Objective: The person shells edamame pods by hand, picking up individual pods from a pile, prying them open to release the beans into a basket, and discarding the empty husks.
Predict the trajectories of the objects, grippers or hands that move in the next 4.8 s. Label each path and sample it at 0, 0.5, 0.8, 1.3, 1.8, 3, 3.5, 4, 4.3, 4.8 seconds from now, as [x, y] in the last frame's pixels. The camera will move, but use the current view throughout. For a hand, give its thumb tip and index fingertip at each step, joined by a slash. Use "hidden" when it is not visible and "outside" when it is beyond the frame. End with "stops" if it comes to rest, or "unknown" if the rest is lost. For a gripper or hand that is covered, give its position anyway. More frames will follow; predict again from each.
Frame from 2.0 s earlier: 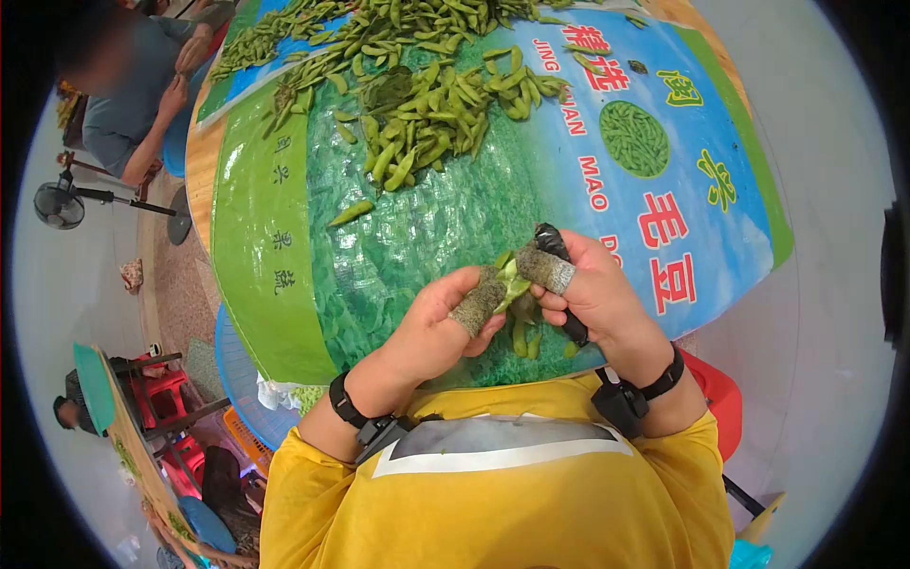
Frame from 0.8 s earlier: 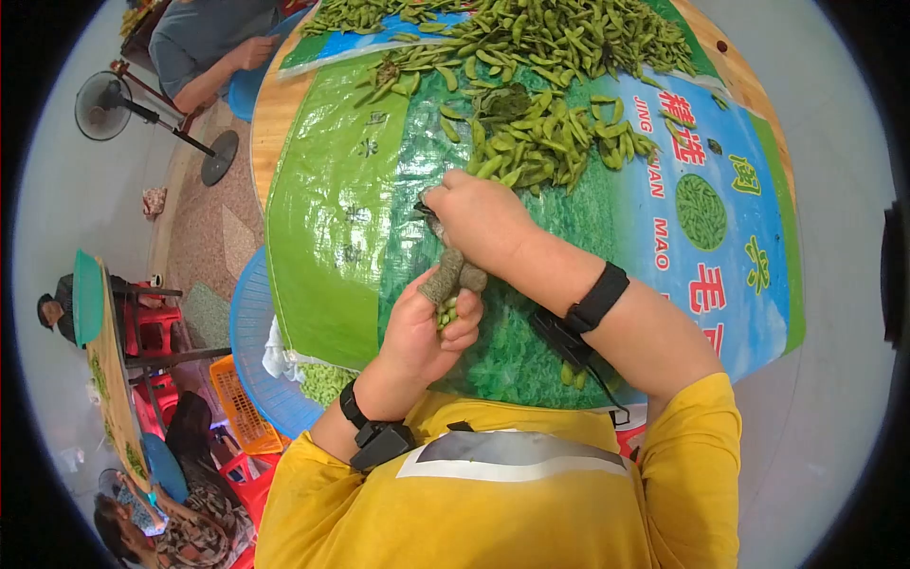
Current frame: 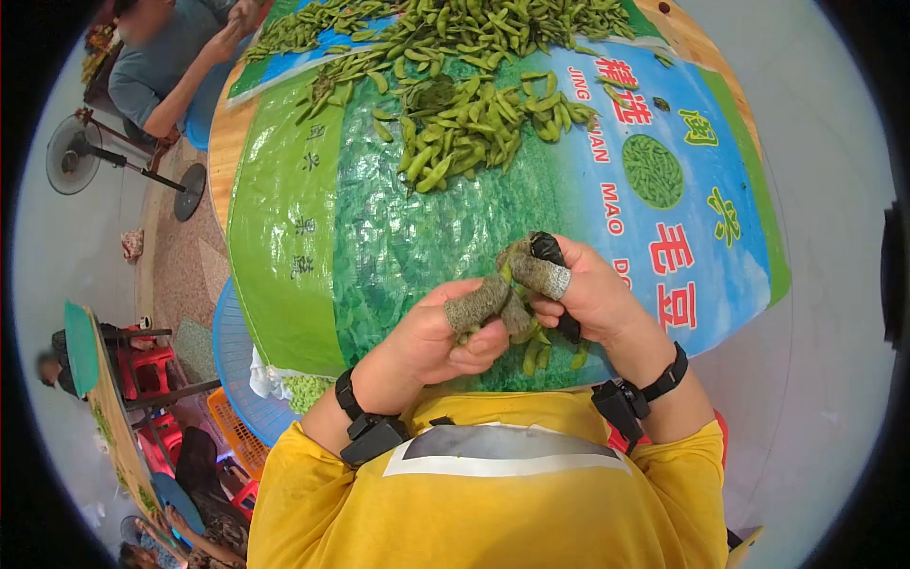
small black shelling knife: [552, 262] [553, 292] [544, 289] [553, 310] [568, 280] [566, 287] [573, 258] [567, 260] [568, 275] [562, 195]
green edamame pod: [508, 273] [506, 275] [509, 279] [505, 286] [522, 311] [537, 293] [548, 293] [521, 268] [538, 283] hidden
left hand: [484, 293]/[503, 319] [513, 307]/[510, 301] [504, 306]/[496, 296] [526, 294]/[528, 292] [531, 287]/[542, 317] [538, 313]/[532, 334] [518, 289]/[538, 290] [497, 259]/[509, 276] [512, 275]/[527, 290] [458, 242]/[494, 262]
right hand: [518, 261]/[504, 263] [552, 310]/[522, 271] [538, 309]/[511, 277] [540, 325]/[508, 287] [546, 285]/[539, 288] [543, 300]/[539, 302] [541, 265]/[536, 265] [521, 281]/[526, 278] [529, 296]/[534, 289] [542, 229]/[547, 211]

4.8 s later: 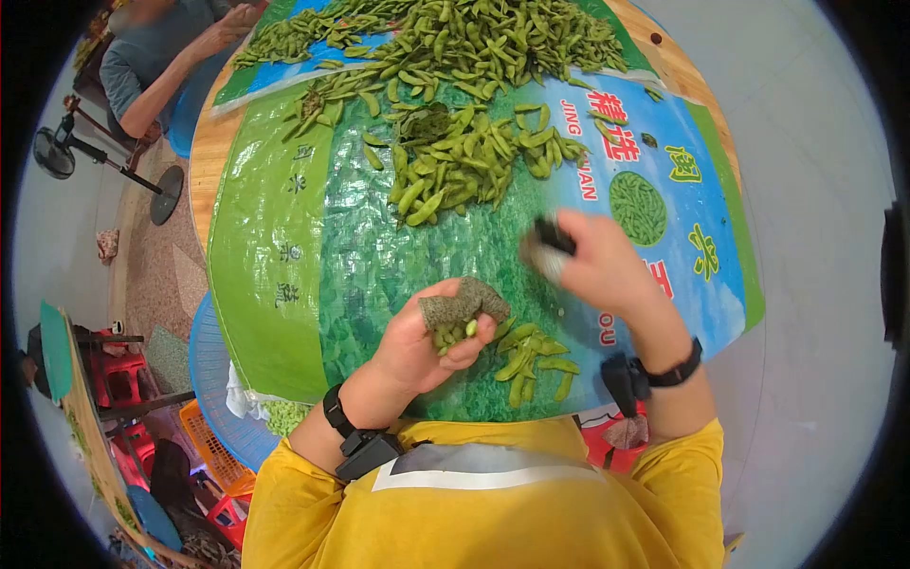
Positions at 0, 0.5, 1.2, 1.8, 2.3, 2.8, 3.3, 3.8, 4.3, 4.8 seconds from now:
small black shelling knife: [556, 239] [554, 252] [558, 321] [553, 326] [556, 325] [556, 323] [553, 332] [581, 302] [450, 230] [479, 248]
green edamame pod: hidden [509, 259] [520, 301] [523, 311] [535, 327] [523, 328] [527, 346] [543, 309] hidden hidden
green edamame pod: hidden hidden hidden hidden hidden hidden hidden hidden [419, 220] [437, 253]
left hand: [455, 285]/[489, 306] [479, 280]/[491, 293] [517, 329]/[520, 338] [523, 330]/[528, 337] [523, 312]/[524, 353] [531, 347]/[524, 355] [518, 320]/[524, 348] [512, 334]/[519, 349] [214, 355]/[233, 359] [243, 384]/[258, 396]
right hand: [535, 272]/[539, 253] [537, 270]/[542, 261] [550, 336]/[527, 298] [543, 344]/[520, 303] [544, 347]/[524, 312] [531, 344]/[533, 333] [528, 347]/[530, 333] [560, 311]/[556, 306] [459, 228]/[456, 218] [480, 258]/[463, 239]

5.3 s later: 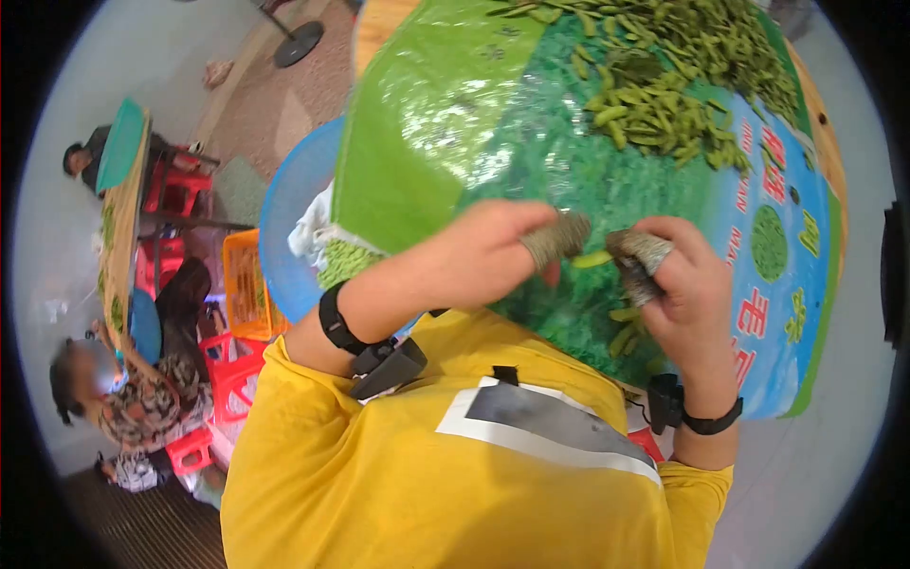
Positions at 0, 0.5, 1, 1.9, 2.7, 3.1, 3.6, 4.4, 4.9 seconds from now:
small black shelling knife: [638, 275] [682, 284] [675, 276] [686, 295] [637, 307] [708, 418] [706, 389] [696, 324] [689, 314]
green edamame pod: [591, 259] [648, 239] [654, 244] [662, 272] [631, 247] [631, 247] [646, 250] [671, 254] [672, 271]
bunch of empty green husks: [627, 330] [627, 330] [627, 330] [627, 330] [627, 342] [678, 420] hidden hidden hidden
left hand: [548, 223]/[558, 232] [630, 267]/[638, 271] [629, 270]/[635, 259] [664, 274]/[671, 268] [615, 145]/[604, 129] [660, 209]/[662, 191] [628, 208]/[636, 205] [658, 284]/[654, 297] [650, 293]/[652, 283]
right hand: [636, 267]/[629, 240] [671, 299]/[669, 258] [665, 285]/[662, 245] [671, 304]/[671, 261] [631, 321]/[644, 288] [703, 415]/[714, 393] [635, 302]/[638, 280] [688, 341]/[688, 291] [674, 325]/[682, 278]

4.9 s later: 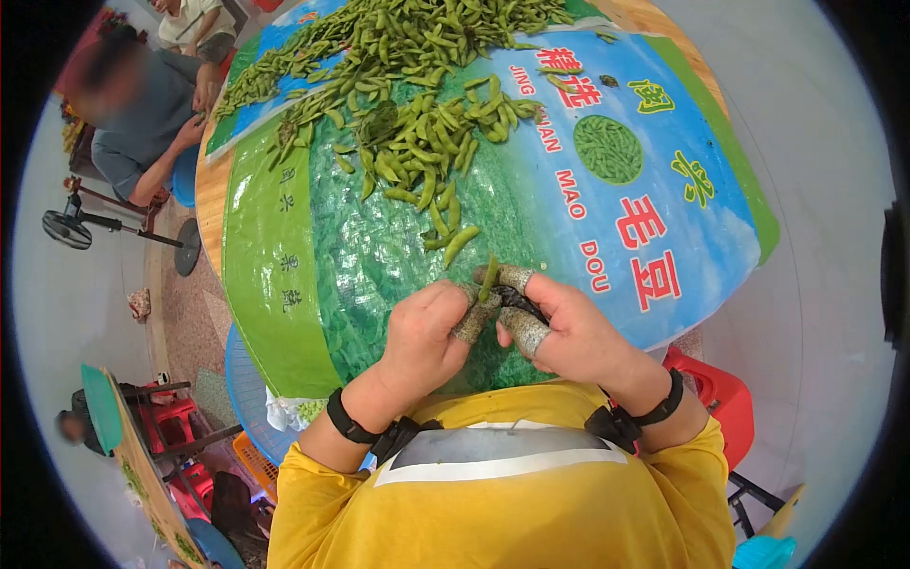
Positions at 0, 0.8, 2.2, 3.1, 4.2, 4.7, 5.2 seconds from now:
small black shelling knife: [522, 304] [520, 298] [523, 271] [506, 274] [509, 292] [514, 294] [523, 272]
green edamame pod: [489, 279] [488, 272] [505, 273] [511, 330] stops
green edamame pod: [459, 243] [459, 243] [459, 243] [447, 257] [476, 291] [472, 289] [491, 295]
left hand: [478, 313]/[475, 304] [475, 304]/[465, 288] [482, 295]/[495, 311] [445, 291]/[465, 272] [482, 312]/[461, 310] [454, 279]/[474, 298] [487, 304]/[491, 311]
right hand: [512, 324]/[490, 283] [511, 308]/[492, 303] [497, 280]/[495, 281] [493, 296]/[488, 258] [505, 298]/[475, 286] [508, 311]/[482, 285] [501, 289]/[500, 292]

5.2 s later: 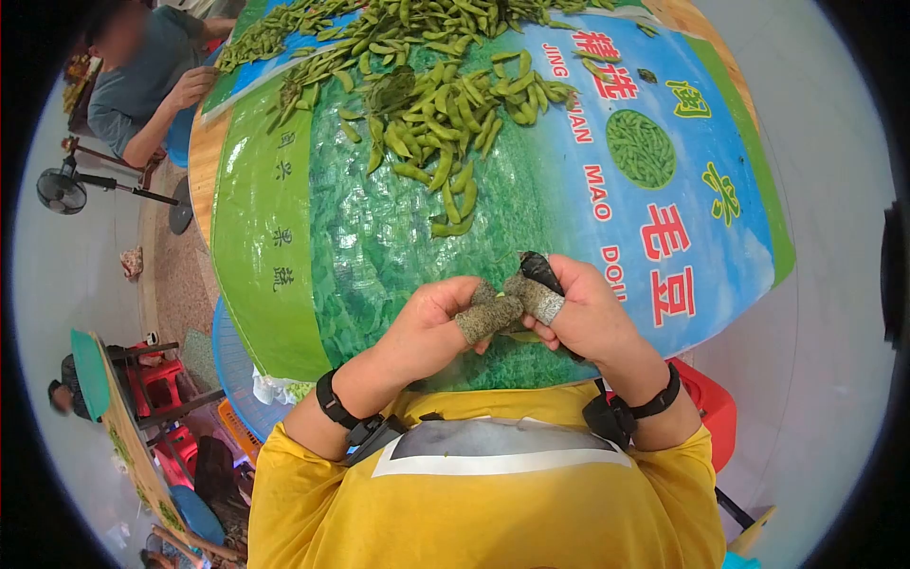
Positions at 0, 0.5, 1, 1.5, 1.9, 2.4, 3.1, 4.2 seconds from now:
small black shelling knife: [543, 277] [557, 280] [565, 287] [506, 188] [539, 240] [539, 282] [531, 295] [560, 298]
green edamame pod: [503, 296] [504, 273] [532, 290] [523, 290] stops
green edamame pod: [452, 229] [452, 229] [452, 229] [474, 231] [503, 273] [499, 265] [497, 289] [519, 294]
left hand: [501, 310]/[505, 317] [480, 280]/[497, 279] [462, 284]/[480, 291] [439, 275]/[458, 268] [472, 282]/[477, 273] [496, 293]/[501, 293] [511, 306]/[522, 299] [497, 311]/[516, 281]
right hand: [517, 294]/[515, 295] [518, 278]/[535, 267] [544, 306]/[554, 286] [485, 211]/[495, 195] [506, 268]/[506, 254] [533, 302]/[506, 260] [522, 322]/[491, 286] [532, 313]/[529, 287]

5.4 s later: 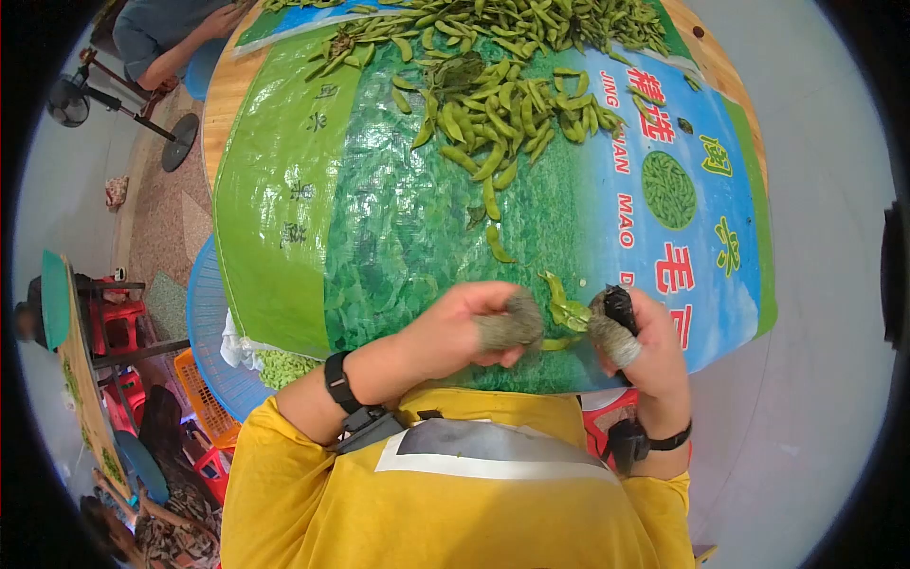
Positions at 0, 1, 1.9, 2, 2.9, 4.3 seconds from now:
small black shelling knife: [620, 313] [564, 266] [550, 314] [550, 313] [558, 301] [573, 297]
green edamame pod: [498, 245] [500, 269] [507, 297] [510, 295] [521, 281] [529, 298]
left hand: [530, 328]/[526, 338] [507, 292]/[509, 306] [511, 314]/[512, 319] [510, 312]/[515, 323] [520, 294]/[544, 257] [511, 327]/[506, 310]
right hand: [593, 329]/[591, 318] [534, 274]/[527, 257] [548, 323]/[515, 288] [542, 332]/[514, 294] [527, 324]/[529, 309] [545, 313]/[544, 308]

